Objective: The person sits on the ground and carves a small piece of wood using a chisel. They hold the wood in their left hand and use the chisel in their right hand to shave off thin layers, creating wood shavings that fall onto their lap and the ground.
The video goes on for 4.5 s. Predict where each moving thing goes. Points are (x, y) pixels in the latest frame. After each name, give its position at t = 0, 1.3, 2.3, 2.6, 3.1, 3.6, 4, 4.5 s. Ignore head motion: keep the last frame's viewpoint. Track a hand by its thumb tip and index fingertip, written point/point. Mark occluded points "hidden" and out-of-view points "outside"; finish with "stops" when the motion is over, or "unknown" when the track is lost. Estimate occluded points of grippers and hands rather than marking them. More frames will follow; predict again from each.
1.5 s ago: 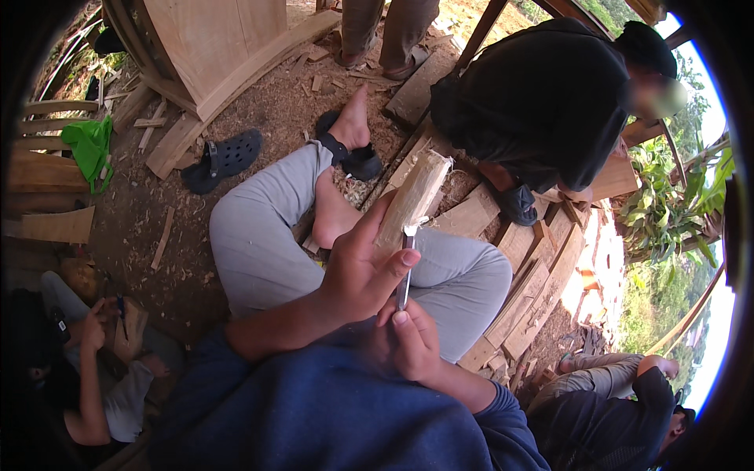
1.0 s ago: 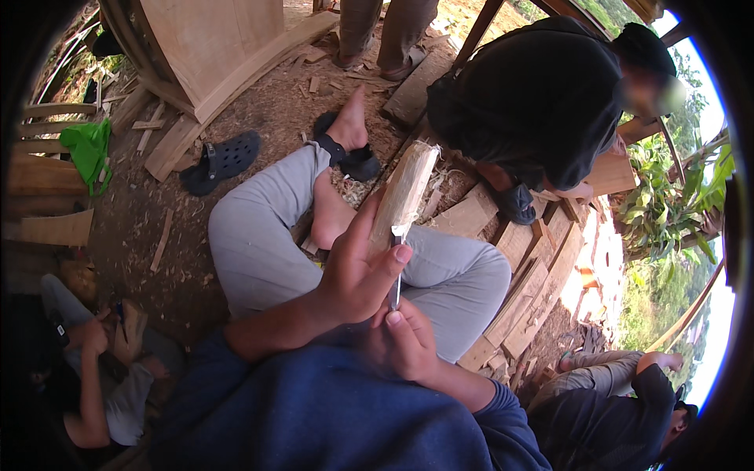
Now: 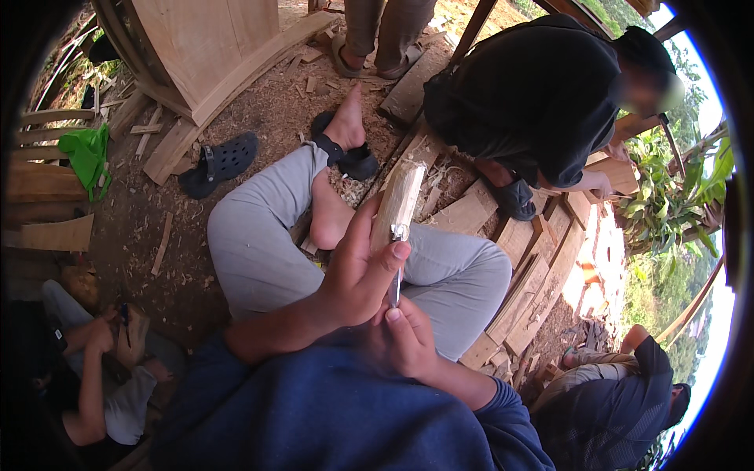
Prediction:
small pale wood piece: (394, 219) (385, 220) (388, 230) (386, 229) (383, 232) (390, 223) stops

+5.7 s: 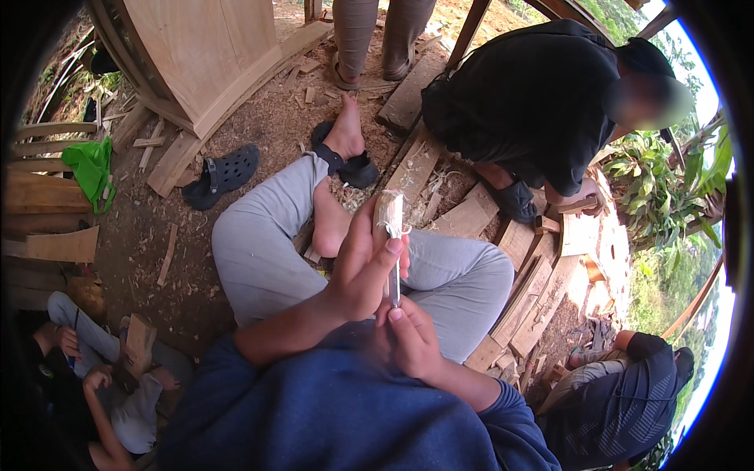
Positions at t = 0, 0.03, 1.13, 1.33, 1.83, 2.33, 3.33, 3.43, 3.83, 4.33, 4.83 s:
small pale wood piece: (385, 227) (384, 227) (386, 228) (386, 229) (379, 240) (381, 234) (376, 267) (371, 268) (343, 270) (349, 235) (361, 241)
blue-handled chisel: (395, 300) (396, 300) (397, 294) (394, 296) (391, 303) (391, 302) (418, 280) (415, 274) (365, 263) (403, 272) (418, 276)
left hand: (396, 236)/(397, 195) (396, 236)/(397, 195) (393, 238)/(389, 198) (390, 241)/(384, 201) (371, 236)/(394, 210) (386, 236)/(397, 217) (380, 230)/(393, 221) (373, 229)/(390, 225) (290, 221)/(346, 226) (371, 213)/(358, 196) (369, 209)/(377, 190)
right hand: (393, 308)/(378, 322) (393, 308)/(378, 322) (393, 300)/(381, 318) (392, 302)/(379, 322) (389, 315)/(377, 323) (390, 311)/(378, 321) (416, 288)/(422, 277) (416, 287)/(422, 278) (394, 288)/(399, 276) (403, 284)/(408, 283) (414, 285)/(406, 293)

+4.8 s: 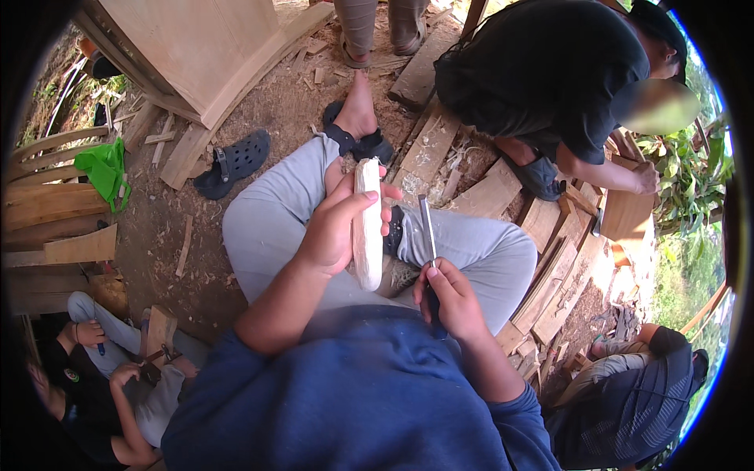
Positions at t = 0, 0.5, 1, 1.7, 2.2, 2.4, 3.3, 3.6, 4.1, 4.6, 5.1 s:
small pale wood piece: (368, 226) (365, 214) (370, 209) (372, 213) (377, 220) (382, 221) (378, 244) (381, 250) (384, 254) (371, 265) (398, 252)
blue-handled chisel: (432, 261) (412, 263) (399, 272) (396, 271) (399, 268) (423, 259) (409, 258) (424, 263) (420, 262) (461, 217) (455, 219)
left hand: (374, 192)/(384, 170) (353, 176)/(367, 161) (349, 179)/(381, 176) (345, 181)/(373, 170) (353, 190)/(378, 174) (359, 189)/(394, 200) (378, 216)/(405, 226) (375, 216)/(406, 230) (373, 220)/(404, 226) (374, 234)/(412, 253) (365, 248)/(396, 263)
right hand: (428, 271)/(420, 279) (383, 278)/(404, 273) (397, 278)/(389, 290) (398, 279)/(388, 297) (401, 274)/(389, 293) (423, 262)/(413, 265) (417, 268)/(401, 227) (411, 266)/(408, 246) (402, 267)/(408, 261) (440, 217)/(440, 203) (435, 217)/(425, 213)

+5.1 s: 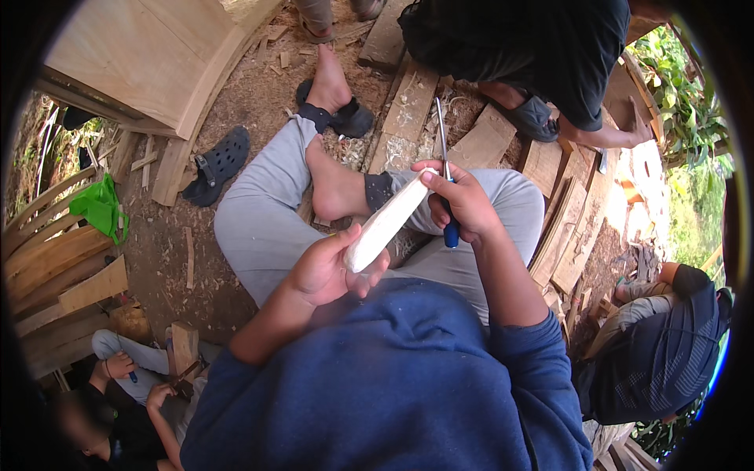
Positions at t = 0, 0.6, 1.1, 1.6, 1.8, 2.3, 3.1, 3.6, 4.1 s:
small pale wood piece: (390, 220) (376, 191) (380, 177) (375, 174) stops
blue-handled chisel: (447, 174) (421, 158) (407, 172) (405, 177) (407, 187) (400, 181) (396, 196) (409, 174) (395, 200)
left hand: (353, 223)/(390, 232) (361, 213)/(379, 211) (366, 185)/(385, 191) (357, 176)/(381, 180) (355, 176)/(380, 182) (350, 176)/(377, 185) (346, 181)/(367, 186) (351, 176)/(376, 183) (350, 181)/(367, 190)
right hand: (423, 176)/(413, 174) (401, 163)/(402, 156) (396, 180)/(392, 167) (397, 184)/(387, 167) (402, 195)/(383, 165) (401, 188)/(381, 163) (402, 207)/(374, 169) (403, 185)/(388, 153) (400, 212)/(377, 168)

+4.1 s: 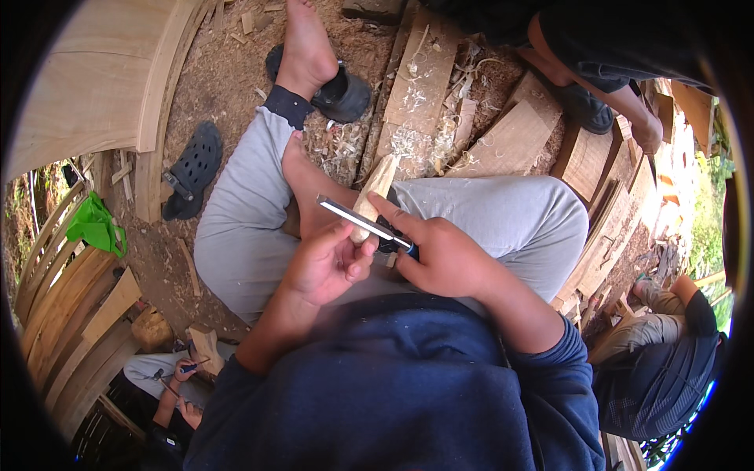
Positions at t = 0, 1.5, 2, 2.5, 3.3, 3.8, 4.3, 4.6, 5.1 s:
small pale wood piece: (373, 197) (374, 198) (378, 222) (336, 328) (357, 264) (385, 193) (405, 204) stops
blue-handled chisel: (403, 244) (414, 272) (424, 242) (427, 305) (421, 278) (447, 261) (454, 279) (441, 293) (438, 291)
left hand: (342, 215)/(366, 225) (347, 226)/(370, 228) (379, 298)/(386, 237) (258, 351)/(346, 286) (320, 290)/(356, 231) (371, 195)/(400, 193) (392, 199)/(395, 178) (388, 207)/(385, 177) (396, 210)/(387, 178)
right hand: (409, 258)/(377, 195) (408, 275)/(377, 228) (390, 267)/(391, 238) (402, 345)/(386, 313) (383, 306)/(383, 269) (442, 277)/(438, 235) (457, 296)/(446, 241) (446, 309)/(438, 252) (439, 311)/(438, 251)

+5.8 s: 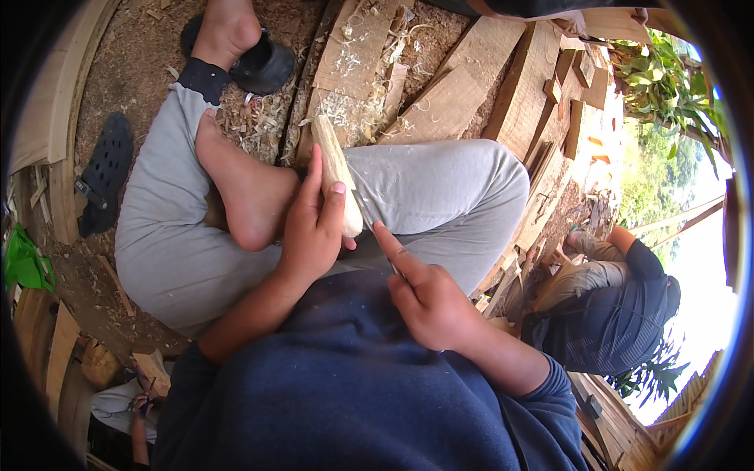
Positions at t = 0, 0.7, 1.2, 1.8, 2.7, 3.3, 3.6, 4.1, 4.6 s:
blue-handled chisel: (392, 264) (386, 257) (381, 252) (388, 247) (376, 229) (376, 215) (388, 231) (379, 220) (375, 209)
left hand: (340, 188)/(319, 149) (339, 188)/(318, 150) (335, 186)/(317, 148) (339, 186)/(316, 148) (338, 188)/(312, 146) (339, 185)/(315, 147) (339, 185)/(319, 150) (340, 186)/(318, 151) (327, 185)/(304, 146)
right hand: (396, 284)/(385, 225) (389, 273)/(379, 221) (383, 263)/(376, 210) (390, 259)/(379, 209) (382, 236)/(371, 197) (382, 228)/(372, 192) (392, 242)/(381, 203) (385, 228)/(373, 185) (382, 227)/(368, 180)

